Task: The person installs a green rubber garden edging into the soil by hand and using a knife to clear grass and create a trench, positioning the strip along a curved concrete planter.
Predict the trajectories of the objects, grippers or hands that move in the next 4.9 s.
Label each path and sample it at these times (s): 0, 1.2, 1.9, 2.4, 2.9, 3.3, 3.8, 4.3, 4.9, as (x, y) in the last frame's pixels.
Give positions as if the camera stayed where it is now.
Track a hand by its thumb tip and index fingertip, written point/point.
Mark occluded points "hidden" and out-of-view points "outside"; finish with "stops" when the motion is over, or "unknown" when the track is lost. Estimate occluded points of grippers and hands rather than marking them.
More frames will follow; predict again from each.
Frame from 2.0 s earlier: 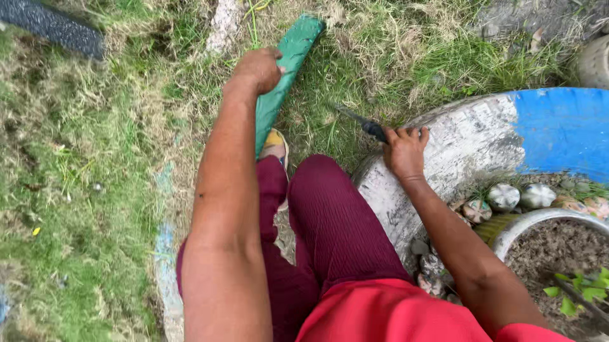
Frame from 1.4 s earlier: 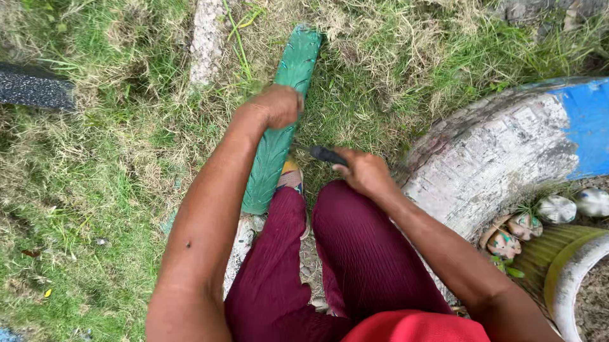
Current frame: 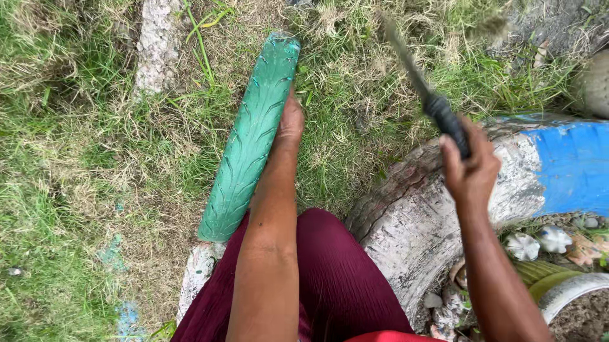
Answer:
black-handled knife: (427, 96) (369, 127) (368, 128) (365, 123) (366, 128) (363, 130) (387, 126) (319, 140) (338, 117)
left hand: (295, 100)/(283, 83) (286, 126)/(280, 126) (301, 104)/(290, 76) (300, 64)/(298, 58) (289, 152)/(287, 152) (299, 125)/(282, 98) (287, 118)/(280, 109) (288, 94)/(275, 85) (284, 97)/(275, 86)
right hand: (444, 140)/(461, 122) (385, 163)/(395, 143) (384, 161)/(396, 139) (383, 162)/(393, 139) (382, 160)/(392, 139) (385, 160)/(391, 140) (419, 147)/(425, 129) (336, 160)/(343, 149) (360, 136)/(363, 120)

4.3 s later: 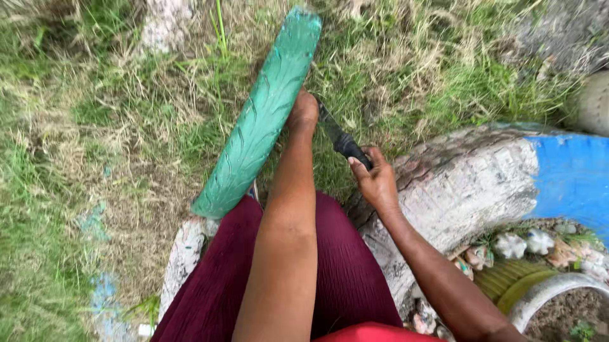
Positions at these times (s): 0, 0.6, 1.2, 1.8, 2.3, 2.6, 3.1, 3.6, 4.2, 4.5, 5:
black-handled knife: (340, 139) (363, 118) (362, 96) (407, 104) (347, 173) (417, 145) (409, 148) (405, 154) (398, 157) (395, 159) (391, 160)
left hand: (307, 88)/(296, 77) (303, 90)/(295, 78) (300, 92)/(293, 83) (298, 94)/(289, 85) (296, 96)/(288, 86) (308, 84)/(300, 75) (332, 133)/(333, 130) (313, 124)/(307, 102) (309, 91)/(300, 82) (286, 165)/(284, 163) (309, 140)/(309, 114)
right hand: (354, 161)/(361, 151) (384, 140)/(387, 125) (392, 114)/(393, 95) (428, 129)/(432, 106) (372, 189)/(375, 171) (425, 185)/(436, 163) (426, 185)/(434, 165) (417, 190)/(426, 167) (412, 197)/(418, 173) (408, 195)/(415, 170) (405, 195)/(412, 171)

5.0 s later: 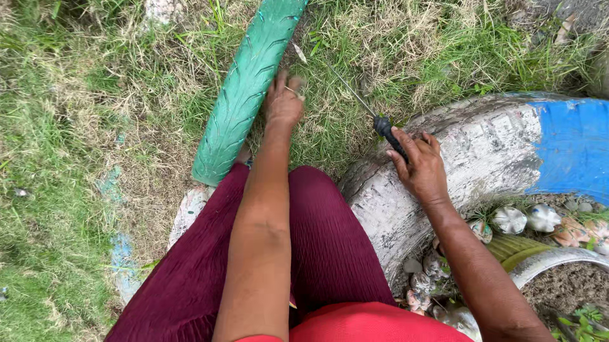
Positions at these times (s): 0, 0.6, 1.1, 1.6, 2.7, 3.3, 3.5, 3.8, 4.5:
black-handled knife: (375, 118) (379, 111) (319, 129) (353, 75) (326, 117) (322, 103) (322, 113) (360, 81) (369, 79)
left hand: (296, 102)/(297, 76) (249, 103)/(255, 89) (290, 80)/(278, 68) (291, 91)/(277, 75) (279, 93)/(267, 81) (293, 91)/(281, 79) (287, 87)/(275, 77) (288, 87)/(270, 79) (276, 104)/(263, 94)
right hand: (389, 153)/(395, 128) (421, 130)/(421, 108) (339, 143)/(343, 133) (389, 89)/(388, 71) (349, 131)/(350, 119) (340, 119)/(341, 106) (343, 129)/(345, 114) (379, 93)/(374, 79) (393, 88)/(387, 74)

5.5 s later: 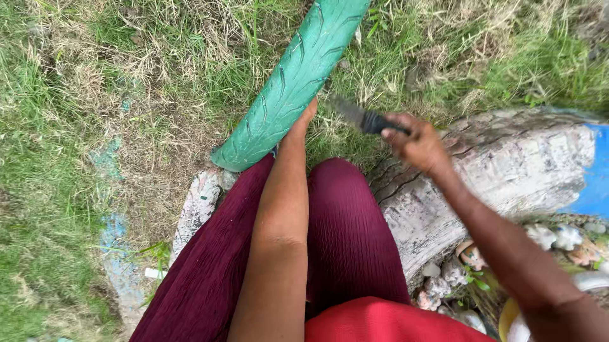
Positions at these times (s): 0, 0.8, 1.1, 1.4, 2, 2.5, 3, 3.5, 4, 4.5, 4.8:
black-handled knife: (365, 119) (353, 128) (378, 127) (361, 104) (449, 103) (371, 110) (359, 108) (402, 98) (447, 141) (440, 133) (424, 133)
left hand: (313, 83)/(301, 66) (321, 81)/(311, 67) (320, 83)/(310, 68) (315, 96)/(306, 84) (310, 89)/(300, 77) (313, 72)/(304, 57) (312, 72)/(302, 58) (313, 73)/(304, 58) (313, 71)/(304, 57) (307, 70)/(299, 55) (302, 64)/(295, 48)
right hand: (384, 136)/(383, 120) (366, 146)/(369, 130) (405, 152)/(408, 127) (390, 124)/(387, 100) (477, 130)/(482, 99) (391, 134)/(393, 113) (370, 133)/(374, 112) (415, 137)/(423, 112) (444, 184)/(465, 156) (439, 174)/(457, 154) (433, 175)/(446, 155)

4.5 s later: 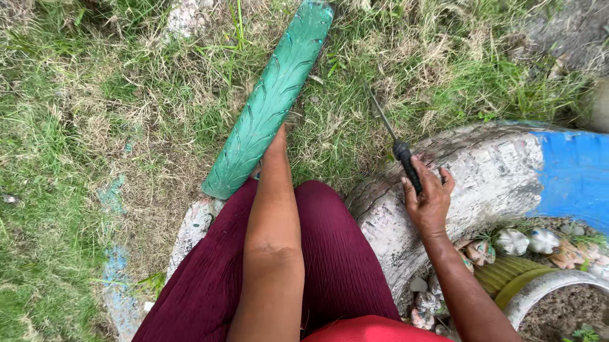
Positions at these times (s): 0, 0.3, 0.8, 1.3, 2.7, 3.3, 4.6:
black-handled knife: (397, 143) (382, 143) (343, 144) (372, 164) (431, 120) (355, 93) (431, 136)
left hand: (281, 105)/(273, 93) (276, 100)/(268, 88) (301, 119)/(297, 104) (308, 149)/(298, 126) (382, 90)/(359, 87) (380, 22)/(384, 36) (339, 104)/(340, 85)
right hand: (403, 179)/(414, 159) (396, 179)/(403, 160) (364, 177)/(373, 151) (391, 189)/(398, 169) (422, 187)/(419, 169) (395, 181)/(390, 151) (436, 168)/(449, 154)

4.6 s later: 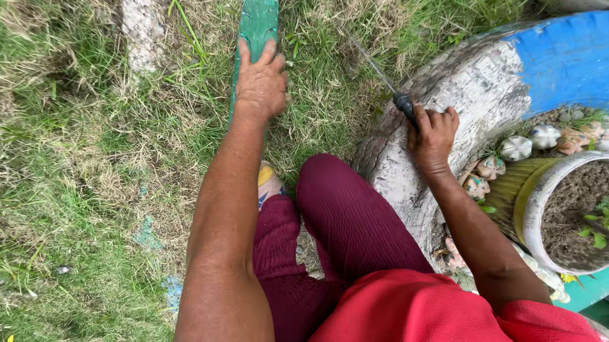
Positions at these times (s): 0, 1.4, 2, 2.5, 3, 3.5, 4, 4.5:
black-handled knife: (395, 94) (375, 77) (394, 178) (507, 85) (345, 18) outside outside outside
left hand: (292, 97)/(288, 78) (303, 93)/(293, 49) (266, 147)/(258, 127) (288, 90)/(285, 73) (254, 67)/(244, 63) (235, 41)/(205, 34) (217, 34)/(209, 55) (223, 43)/(208, 55)
right hand: (411, 124)/(418, 106) (387, 97)/(388, 91) (408, 204)/(405, 195) (519, 142)/(540, 100) (363, 17)/outside outside outside outside

